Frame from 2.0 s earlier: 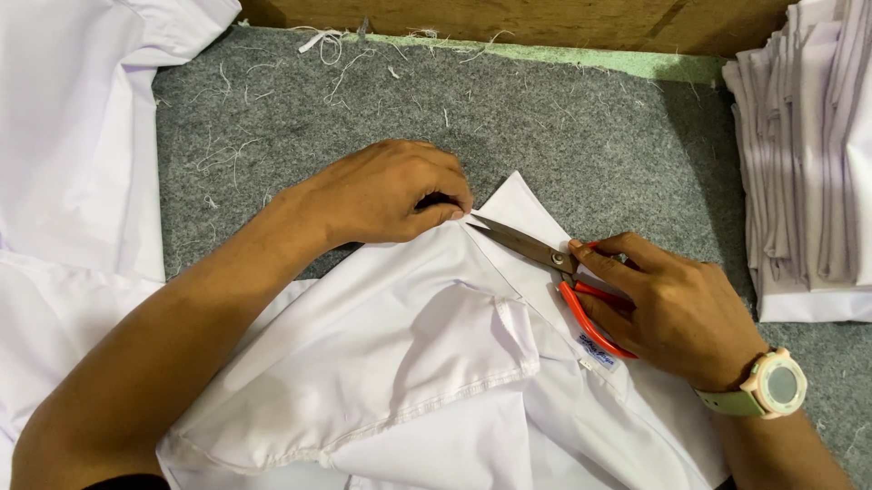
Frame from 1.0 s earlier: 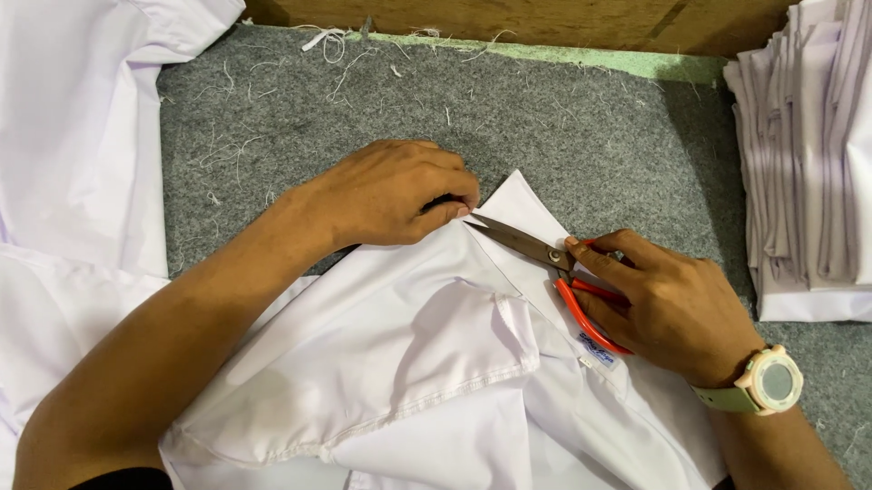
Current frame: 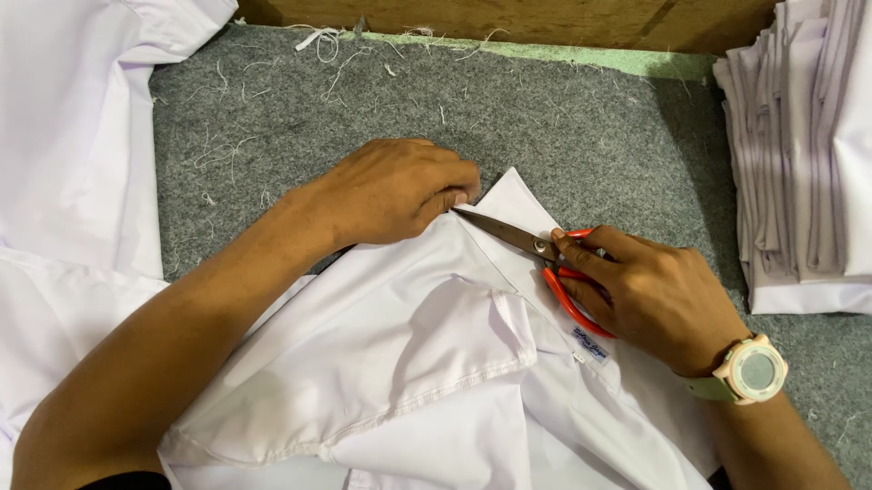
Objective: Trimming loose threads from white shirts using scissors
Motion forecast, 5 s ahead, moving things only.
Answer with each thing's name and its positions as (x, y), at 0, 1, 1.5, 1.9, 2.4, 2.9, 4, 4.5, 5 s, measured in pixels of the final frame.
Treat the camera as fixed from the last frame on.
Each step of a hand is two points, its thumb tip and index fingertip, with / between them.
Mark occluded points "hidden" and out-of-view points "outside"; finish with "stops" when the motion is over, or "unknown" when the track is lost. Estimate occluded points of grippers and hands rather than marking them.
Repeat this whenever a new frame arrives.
red-handled scissors: (542, 248) (600, 198) (733, 159) (636, 91) (508, 129) (529, 113) (533, 106) (535, 103) (527, 113)
white short-sleeved shirt: (429, 370) (383, 392) (375, 379) (380, 366) (384, 358) (384, 344) (385, 353) stops
left hand: (458, 194)/(457, 204) (332, 293)/(354, 241) (230, 207)/(219, 230) (352, 193)/(347, 131) (427, 177)/(424, 145) (434, 152)/(432, 147) (473, 164)/(470, 152) (468, 156)/(471, 153) (447, 166)/(459, 148)
right hand: (562, 281)/(554, 244) (584, 245)/(600, 192) (682, 207)/(727, 149) (614, 131)/(639, 82) (516, 171)/(506, 114) (518, 161)/(521, 103) (518, 150)/(526, 99) (520, 148)/(532, 95) (516, 155)/(523, 103)

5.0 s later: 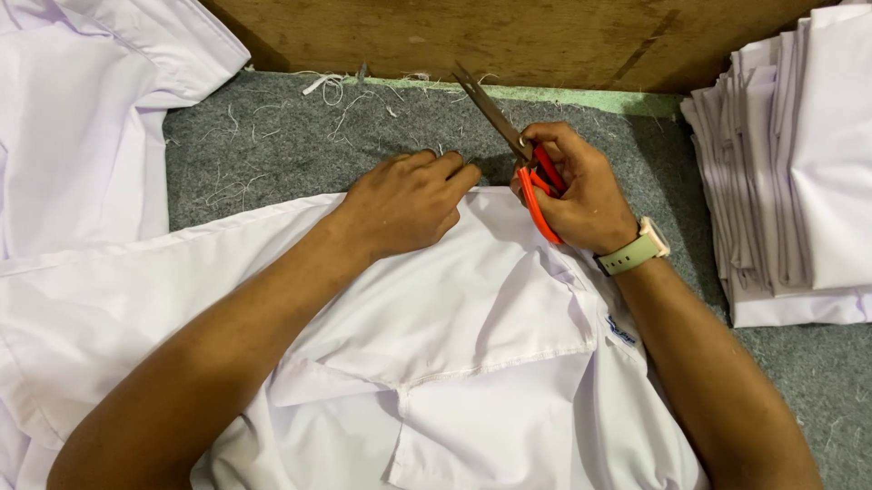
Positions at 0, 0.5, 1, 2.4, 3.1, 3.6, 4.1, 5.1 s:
red-handled scissors: (525, 150) (528, 148) (528, 149) (517, 151) (550, 133) (566, 111) (583, 187) (653, 150)
white short-sleeved shirt: (402, 378) (402, 380) (401, 379) (402, 380) (411, 353) (409, 338) (429, 338) (417, 334)
left hand: (453, 198)/(464, 182) (444, 202)/(446, 185) (448, 194)/(446, 189) (446, 197)/(433, 201) (315, 228)/(284, 219) (337, 210)/(340, 150) (429, 374)/(446, 381) (433, 373)/(459, 370)
right hand: (516, 187)/(521, 141) (519, 179)/(523, 137) (519, 178)/(524, 138) (519, 178)/(519, 136) (548, 162)/(555, 127) (565, 143)/(570, 109) (568, 215)/(587, 168) (623, 171)/(649, 136)

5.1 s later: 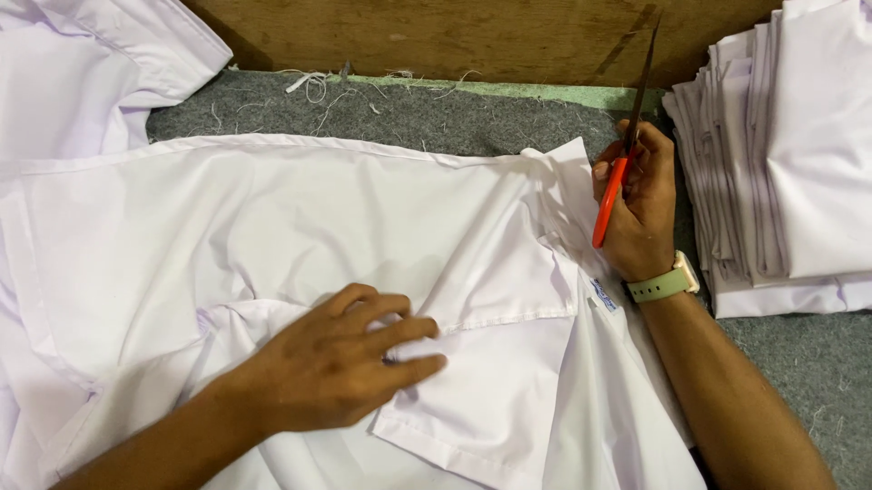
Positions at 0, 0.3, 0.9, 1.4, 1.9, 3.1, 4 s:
red-handled scissors: (628, 143) (620, 149) (614, 149) (612, 151) (608, 152) (594, 152) (596, 153)
white short-sleeved shirt: (395, 327) (393, 339) (377, 340) (369, 337) (359, 344) (358, 328) (393, 332)
left hand: (409, 365)/(434, 361) (478, 449)/(485, 457) (450, 440)/(448, 450) (435, 408)/(458, 397) (307, 178)/(319, 175) (308, 230)/(295, 152) outside
right hand: (600, 164)/(624, 130) (594, 169)/(617, 132) (588, 170)/(610, 136) (589, 170)/(607, 136) (581, 174)/(603, 137) (572, 179)/(598, 138) (575, 178)/(598, 138)

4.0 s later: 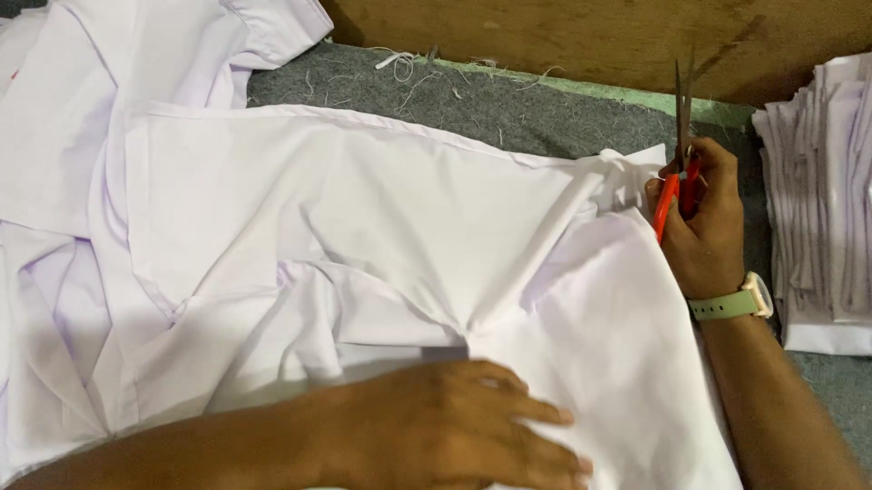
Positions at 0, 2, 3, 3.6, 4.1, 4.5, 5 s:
red-handled scissors: (681, 161) (863, 242) (473, 230) stops
white short-sleeved shirt: (443, 313) (544, 295) (497, 277) stops
left hand: (515, 489)/(575, 485) (223, 131)/(250, 105) (364, 209)/(354, 196) (353, 198)/(354, 202) (350, 204)/(354, 204) (338, 183)/(342, 191) (182, 97)/(188, 42)
right hand: (653, 184)/(686, 145) (865, 186)/outside (485, 265)/(483, 210) (482, 273)/(480, 219) (497, 269)/(487, 221) (490, 269)/(484, 222) (489, 268)/(483, 221)

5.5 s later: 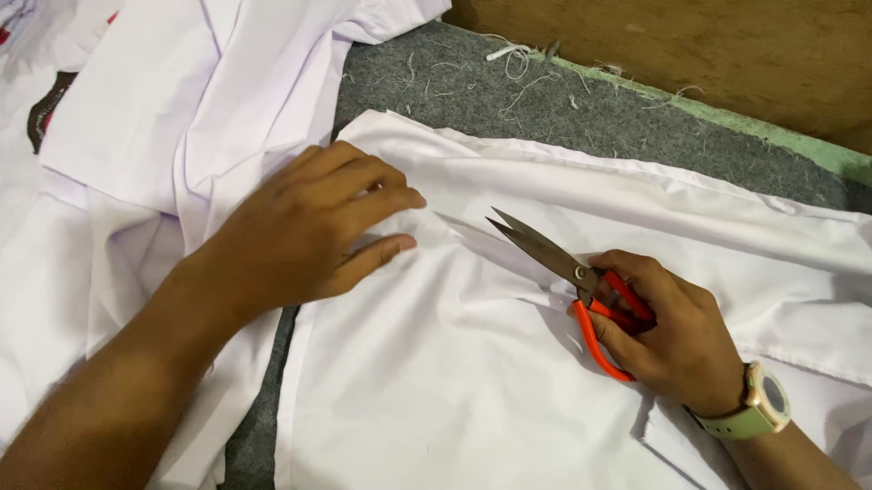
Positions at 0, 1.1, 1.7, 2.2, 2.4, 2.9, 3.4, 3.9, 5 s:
red-handled scissors: (583, 276) (672, 291) (816, 260) outside outside (794, 425) (765, 429) (759, 423) (757, 429)
white short-sleeved shirt: (593, 333) (626, 396) (626, 396) (626, 396) (626, 396) (622, 361) (619, 355) (625, 355) (608, 356)
left hand: (410, 243)/(416, 203) (339, 465)/(325, 464) outside (488, 466)/(508, 376) (706, 419)/(726, 377) (725, 343)/(717, 343) (712, 331)/(698, 336) (718, 325)/(707, 331) (682, 345)/(681, 336)
right hand: (593, 317)/(595, 262) (659, 321)/(703, 276) (765, 290)/(835, 262) outside outside (806, 475)/(812, 425) (780, 484)/(793, 429) (773, 478)/(783, 422) (771, 480)/(776, 432)

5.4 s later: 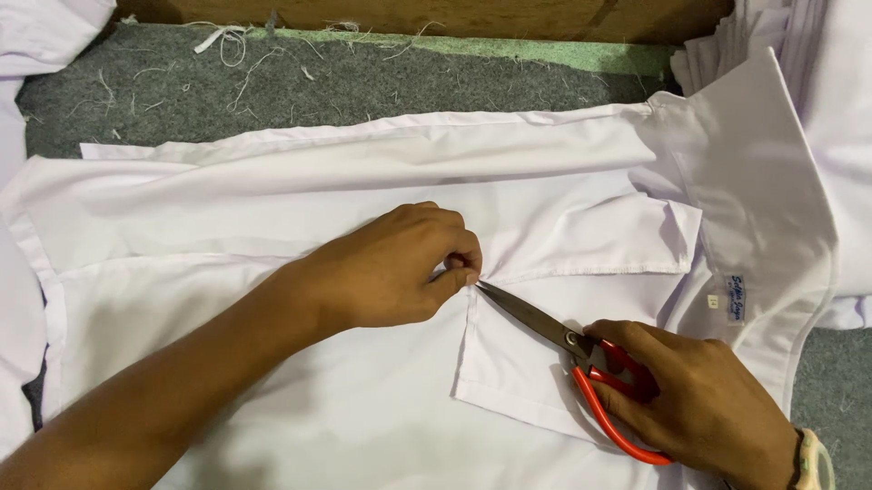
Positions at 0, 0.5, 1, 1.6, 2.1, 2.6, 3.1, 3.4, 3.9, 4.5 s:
red-handled scissors: (574, 342) (572, 341) (573, 339) (571, 336) (565, 331) (566, 329) (565, 327) (564, 327) (575, 323) (602, 306)
left hand: (460, 272)/(462, 290) (454, 268)/(451, 282) (449, 271)/(447, 290) (450, 264)/(448, 280) (468, 266)/(466, 277) (469, 264)/(463, 277) (469, 266)/(464, 275) (470, 268)/(469, 279) (472, 238)/(466, 248) (451, 80)/(492, 2)
right hand: (594, 382)/(592, 339) (590, 384)/(591, 342) (591, 384)/(590, 332) (591, 382)/(592, 326) (589, 374)/(584, 322) (595, 374)/(588, 327) (590, 372)/(585, 320) (591, 370)/(586, 323) (596, 372)/(592, 320) (610, 358)/(619, 306)

